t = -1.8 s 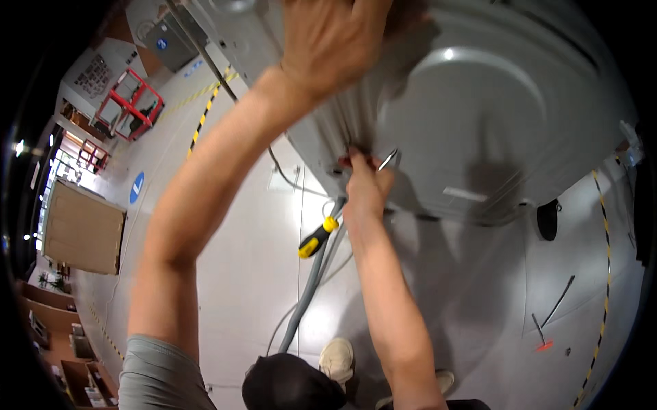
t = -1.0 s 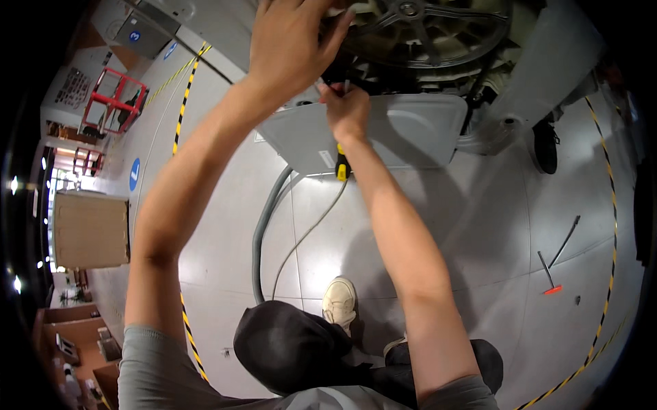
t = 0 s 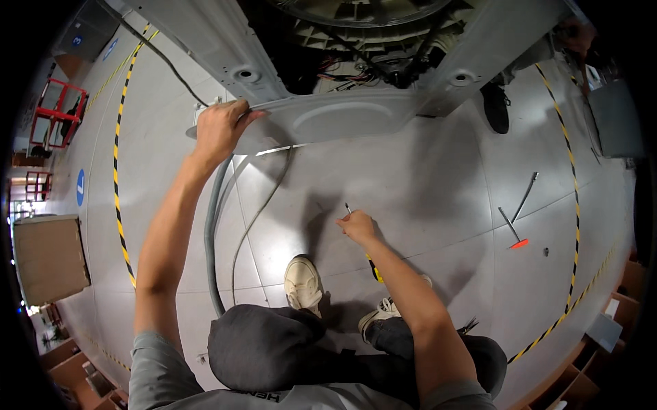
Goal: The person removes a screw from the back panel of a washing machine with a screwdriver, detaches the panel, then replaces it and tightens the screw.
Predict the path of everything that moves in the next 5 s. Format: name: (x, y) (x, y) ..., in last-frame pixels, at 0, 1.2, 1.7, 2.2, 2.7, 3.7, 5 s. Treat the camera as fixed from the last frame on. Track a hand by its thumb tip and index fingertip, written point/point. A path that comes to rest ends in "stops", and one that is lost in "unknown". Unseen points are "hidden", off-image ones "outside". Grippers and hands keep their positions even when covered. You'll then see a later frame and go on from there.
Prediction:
gray metal washing machine back panel: (318, 121) (328, 83) (344, 45) (368, 24) (362, 42) (359, 51) (359, 52)
yellow and black screwdriver: (370, 256) (366, 242) stops
left hand: (262, 114)/(240, 117) (180, 165)/(172, 201) (239, 133)/(253, 135) (269, 103)/(281, 115) (273, 114)/(286, 118) (280, 122)/(291, 121) (280, 121)/(292, 122)
right hand: (338, 218)/(343, 226) (396, 161)/(388, 142) (447, 64)/(437, 67) (466, 47)/(456, 45) (460, 58)/(451, 60) (450, 61)/(444, 55) (451, 65)/(446, 61)

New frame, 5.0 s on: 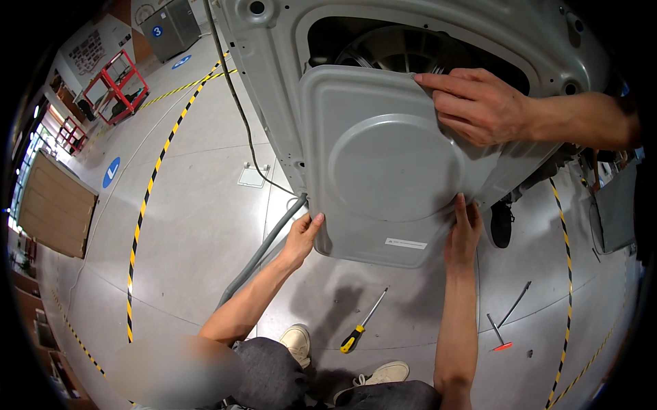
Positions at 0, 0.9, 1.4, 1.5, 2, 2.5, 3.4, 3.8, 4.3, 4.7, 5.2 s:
gray metal washing machine back panel: (395, 174) (394, 176) (394, 176) (394, 176) (395, 177) (393, 177) (324, 200) (277, 244) (322, 236) (339, 199) (361, 182)
left hand: (321, 214)/(328, 215) (320, 216)/(328, 217) (319, 216)/(328, 218) (320, 216)/(327, 216) (319, 215)/(326, 217) (317, 217)/(324, 218) (221, 207)/(216, 224) (219, 204)/(190, 192) (388, 200)/(379, 178) (429, 245)/(439, 220) (262, 178)/(261, 167)
right hand: (460, 197)/(458, 191) (460, 197)/(457, 191) (459, 197)/(457, 189) (458, 197)/(457, 189) (460, 196)/(455, 193) (457, 198)/(455, 192) (375, 258)/(373, 263) (323, 330)/(323, 313) (389, 233)/(398, 232) (421, 226)/(422, 221) (436, 222)/(437, 215)

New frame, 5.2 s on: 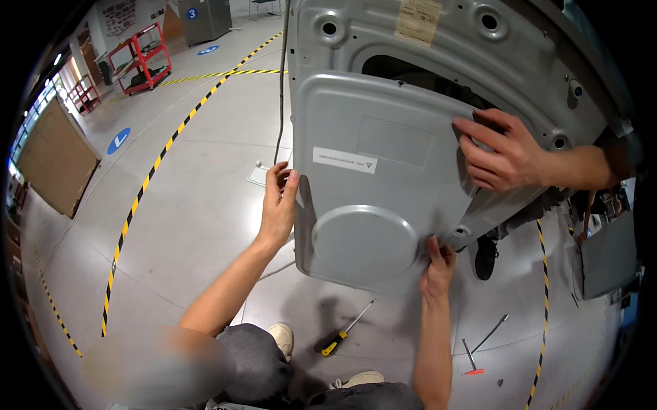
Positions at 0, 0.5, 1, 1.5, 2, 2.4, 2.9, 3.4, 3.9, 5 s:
gray metal washing machine back panel: (375, 195) (399, 178) (404, 173) (409, 170) (421, 183) (462, 193) (469, 260) (464, 238) (421, 199) (424, 188)
left hand: (293, 173)/(288, 164) (330, 174)/(339, 182) (335, 169)/(339, 189) (335, 165)/(343, 172) (331, 187)/(344, 198) (390, 180)/(397, 155) (450, 224)/(455, 174) (401, 221)/(397, 208) (347, 170)/(337, 166) (354, 182)/(351, 185)
right hand: (431, 240)/(432, 235) (451, 235)/(450, 233) (456, 229)/(454, 226) (457, 227)/(455, 225) (489, 219)/(491, 221) (509, 214)/(517, 214) (441, 226)/(456, 229) (413, 216)/(425, 204) (423, 257)/(441, 259) (461, 220)/(472, 209)

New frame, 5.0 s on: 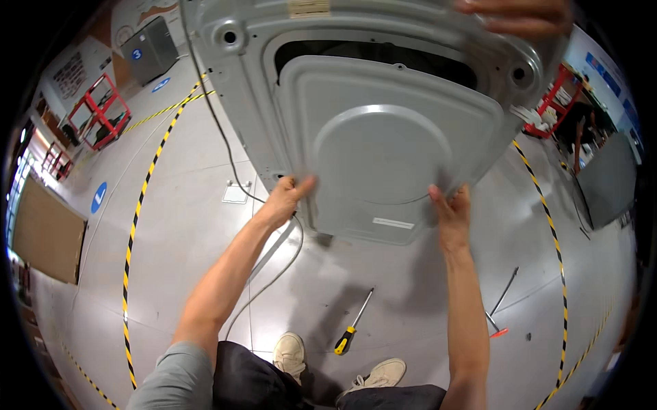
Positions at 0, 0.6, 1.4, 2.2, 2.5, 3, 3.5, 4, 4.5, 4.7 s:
gray metal washing machine back panel: (385, 164) (383, 149) (382, 146) (378, 147) (379, 145) (377, 142) (377, 140) (375, 140) (369, 141) (365, 141)
left hand: (313, 178)/(314, 182) (314, 163)/(317, 168) (313, 160)/(317, 166) (313, 162)/(318, 165) (312, 161)/(315, 167) (312, 155)/(312, 160) (313, 155)/(304, 173) (313, 154)/(303, 172) (305, 154)/(301, 166) (300, 153)/(294, 168)
right hand: (432, 188)/(443, 172) (432, 167)/(443, 158) (432, 164)/(442, 154) (428, 163)/(440, 152) (428, 162)/(439, 151) (426, 158)/(438, 147) (425, 156)/(435, 149) (424, 156)/(435, 148) (419, 156)/(432, 153) (415, 156)/(433, 154)

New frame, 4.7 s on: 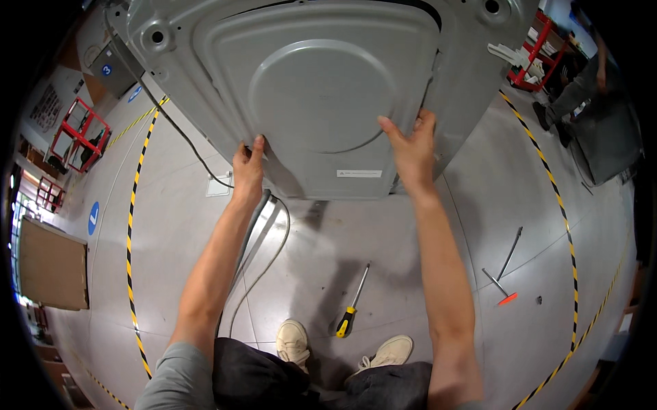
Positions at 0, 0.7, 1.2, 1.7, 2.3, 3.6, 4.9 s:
gray metal washing machine back panel: (325, 109) (326, 103) (322, 102) (331, 104) (332, 104) (340, 106) (339, 101)
left hand: (259, 134)/(259, 151) (262, 135)/(264, 144) (260, 135)/(262, 142) (266, 135)/(268, 138) (268, 134)/(271, 143) (274, 132)/(272, 139) (273, 130)/(262, 140)
right hand: (383, 116)/(406, 112) (388, 111)/(428, 101) (370, 121)/(421, 102) (390, 119)/(425, 104) (394, 116)/(427, 103) (400, 118)/(429, 107) (398, 116)/(433, 102)

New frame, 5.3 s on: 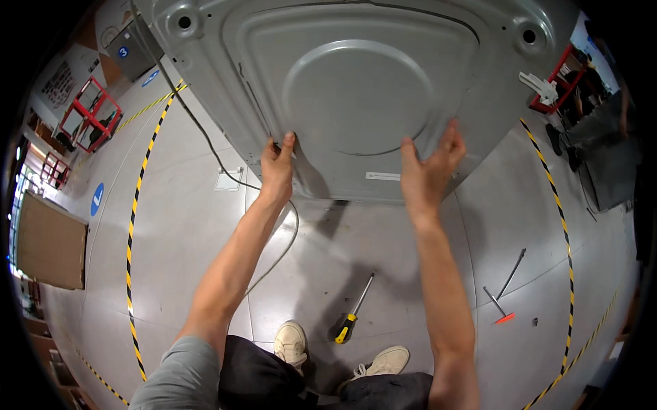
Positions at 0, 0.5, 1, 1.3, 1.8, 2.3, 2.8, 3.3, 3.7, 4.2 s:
gray metal washing machine back panel: (359, 111) (358, 110) (358, 109) (354, 114) (351, 114) (353, 110) (356, 110) (359, 113) (363, 125) (356, 126)
left hand: (291, 132)/(292, 138) (289, 132)/(282, 134) (291, 131)/(289, 136) (286, 135)/(284, 142) (284, 141)/(284, 153) (285, 133)/(285, 143) (289, 134)/(289, 137) stops
right hand: (408, 141)/(455, 123) (423, 144)/(453, 126) (429, 146)/(449, 131) (426, 147)/(440, 135) (423, 139)/(445, 127) (422, 139)/(446, 126) (425, 139)/(448, 126) (433, 141)/(446, 128) (425, 185)/(429, 181) (399, 181)/(418, 183)

